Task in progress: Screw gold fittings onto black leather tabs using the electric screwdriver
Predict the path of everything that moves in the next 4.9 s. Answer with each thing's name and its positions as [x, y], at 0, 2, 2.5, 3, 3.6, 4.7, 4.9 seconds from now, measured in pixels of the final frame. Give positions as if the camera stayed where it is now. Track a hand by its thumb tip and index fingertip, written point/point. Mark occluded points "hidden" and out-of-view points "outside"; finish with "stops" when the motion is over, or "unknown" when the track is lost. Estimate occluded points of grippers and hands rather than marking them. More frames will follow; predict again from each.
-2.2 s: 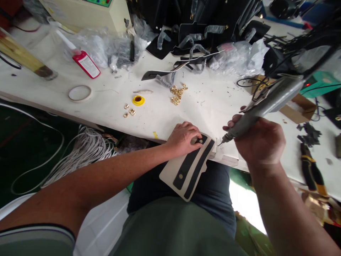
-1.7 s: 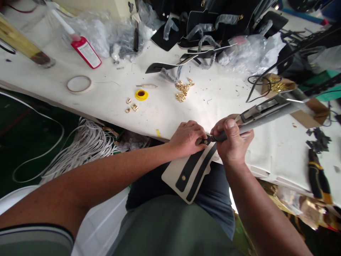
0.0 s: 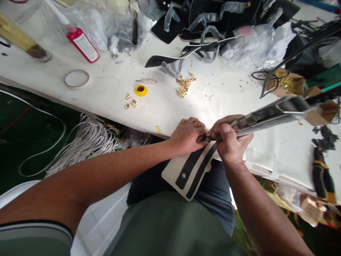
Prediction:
gray electric screwdriver: [258, 119] hidden hidden hidden [249, 133] stops
black leather panel with striped beige back: [189, 167] hidden hidden [189, 162] [193, 165] [202, 194] [204, 198]
left hand: [206, 143]/[206, 138] [197, 143]/[196, 135] [206, 145]/[198, 140] [204, 147]/[202, 139] [204, 142]/[204, 135] [207, 171]/[208, 166] [211, 173]/[210, 170]

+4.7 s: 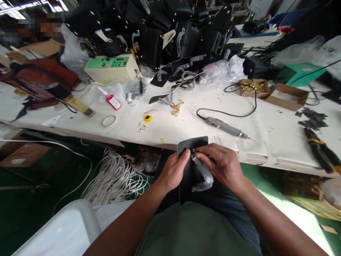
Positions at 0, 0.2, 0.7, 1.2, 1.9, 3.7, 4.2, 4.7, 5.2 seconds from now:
black leather panel with striped beige back: [193, 169] [195, 171] [196, 170] [198, 170] [193, 150] [214, 160] outside hidden hidden
black leather panel with striped beige back: [163, 96] [163, 96] [163, 96] [163, 96] [163, 96] [163, 96] [163, 96] [163, 96] [152, 80]
left hand: [190, 150]/[197, 154] [192, 151]/[199, 155] [194, 151]/[201, 154] [192, 142]/[198, 143] [192, 149]/[194, 158] [213, 159]/[210, 161] [204, 131]/[201, 134] [189, 132]/[189, 135] [184, 131]/[185, 132]
right hand: [199, 157]/[196, 153] [199, 158]/[198, 154] [199, 156]/[200, 156] [207, 145]/[210, 143] [199, 165]/[204, 158] [234, 162]/[220, 160] outside [195, 102]/[196, 96] [161, 82]/[161, 84]

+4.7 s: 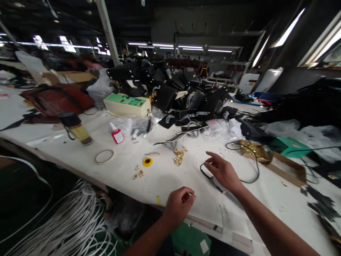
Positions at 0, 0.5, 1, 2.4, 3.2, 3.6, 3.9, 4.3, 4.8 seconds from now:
black leather panel with striped beige back: [170, 141] [166, 130] [122, 254] outside [133, 252] [142, 248] [143, 249] [144, 255] [143, 255]
small gold fitting: [135, 176] [135, 176] [135, 176] [129, 182] [135, 254] [146, 251] [148, 255] outside [147, 253]
left hand: [195, 197]/[195, 198] [190, 194]/[190, 193] [116, 248]/[113, 226] outside/[102, 253] outside/[136, 250] outside/[140, 255] outside outside outside
right hand: [205, 162]/[205, 154] [174, 134]/[174, 134] outside/[136, 254] [129, 186]/[131, 184] outside outside outside outside outside

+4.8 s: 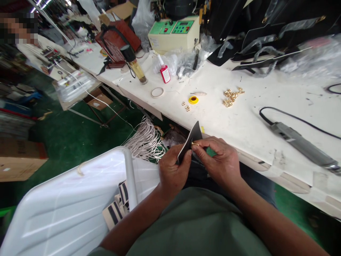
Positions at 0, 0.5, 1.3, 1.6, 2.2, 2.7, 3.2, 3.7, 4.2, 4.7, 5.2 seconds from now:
black leather panel with striped beige back: [191, 146] [191, 143] [230, 166] [247, 169] [247, 173] [241, 172] [240, 172] [235, 170] [239, 171] [239, 175] [241, 176]
left hand: [188, 152]/[191, 147] [191, 155]/[194, 147] [232, 141]/[231, 129] [251, 150]/[246, 143] [250, 150]/[251, 146] [244, 147]/[248, 128] [247, 148]/[253, 144] [246, 145]/[250, 141] [247, 148]/[251, 143] [249, 150]/[252, 144] [251, 150]/[251, 144]
right hand: [194, 147]/[194, 149] [192, 156]/[195, 146] [247, 140]/[241, 148] [260, 148]/[257, 154] [259, 147]/[265, 155] [254, 147]/[262, 152] [254, 146]/[255, 140] outside outside outside [253, 144]/[251, 147]

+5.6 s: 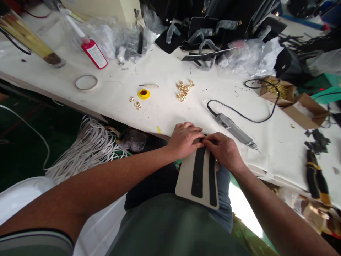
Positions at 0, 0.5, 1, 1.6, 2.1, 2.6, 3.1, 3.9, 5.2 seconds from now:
gray electric screwdriver: [235, 131] [235, 131] [235, 131] [274, 118] [254, 121] [249, 122] [244, 123] [251, 101] [234, 133]
black leather panel with striped beige back: [199, 173] [199, 173] [199, 170] [198, 171] [198, 174] [198, 174] [196, 173] [198, 168] [188, 185]
left hand: [204, 145]/[204, 138] [204, 145]/[204, 138] [203, 144]/[204, 139] [204, 145]/[204, 139] [204, 146]/[203, 139] [204, 145]/[204, 139] [204, 145]/[204, 139] [204, 145]/[203, 138] [193, 198]/[192, 170]
right hand: [205, 141]/[205, 142] [203, 140]/[207, 141] [225, 133]/[231, 126] [261, 116]/[246, 121] [219, 123]/[222, 134] [214, 124]/[219, 137] [211, 127]/[217, 132] [236, 114]/[233, 122] unknown

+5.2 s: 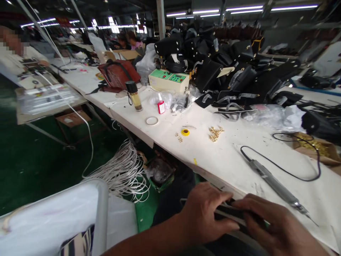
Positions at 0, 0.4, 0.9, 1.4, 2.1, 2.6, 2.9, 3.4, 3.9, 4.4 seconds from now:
black leather panel with striped beige back: [232, 213] [214, 210] [203, 197] [201, 203] [247, 235] [264, 250] [260, 247] [256, 243] [256, 237] [265, 245]
small gold fitting: [180, 140] [180, 140] [184, 141] [191, 140] [246, 217] [262, 233] [258, 230] [251, 225] [252, 221] [258, 233]
left hand: [239, 230]/[235, 199] [206, 215]/[208, 211] [193, 203]/[197, 199] [200, 204]/[202, 199] [239, 229]/[242, 225] [252, 235]/[260, 236] [248, 233]/[258, 233] [253, 243]/[257, 230] [247, 229]/[255, 226] [251, 233]/[272, 230]

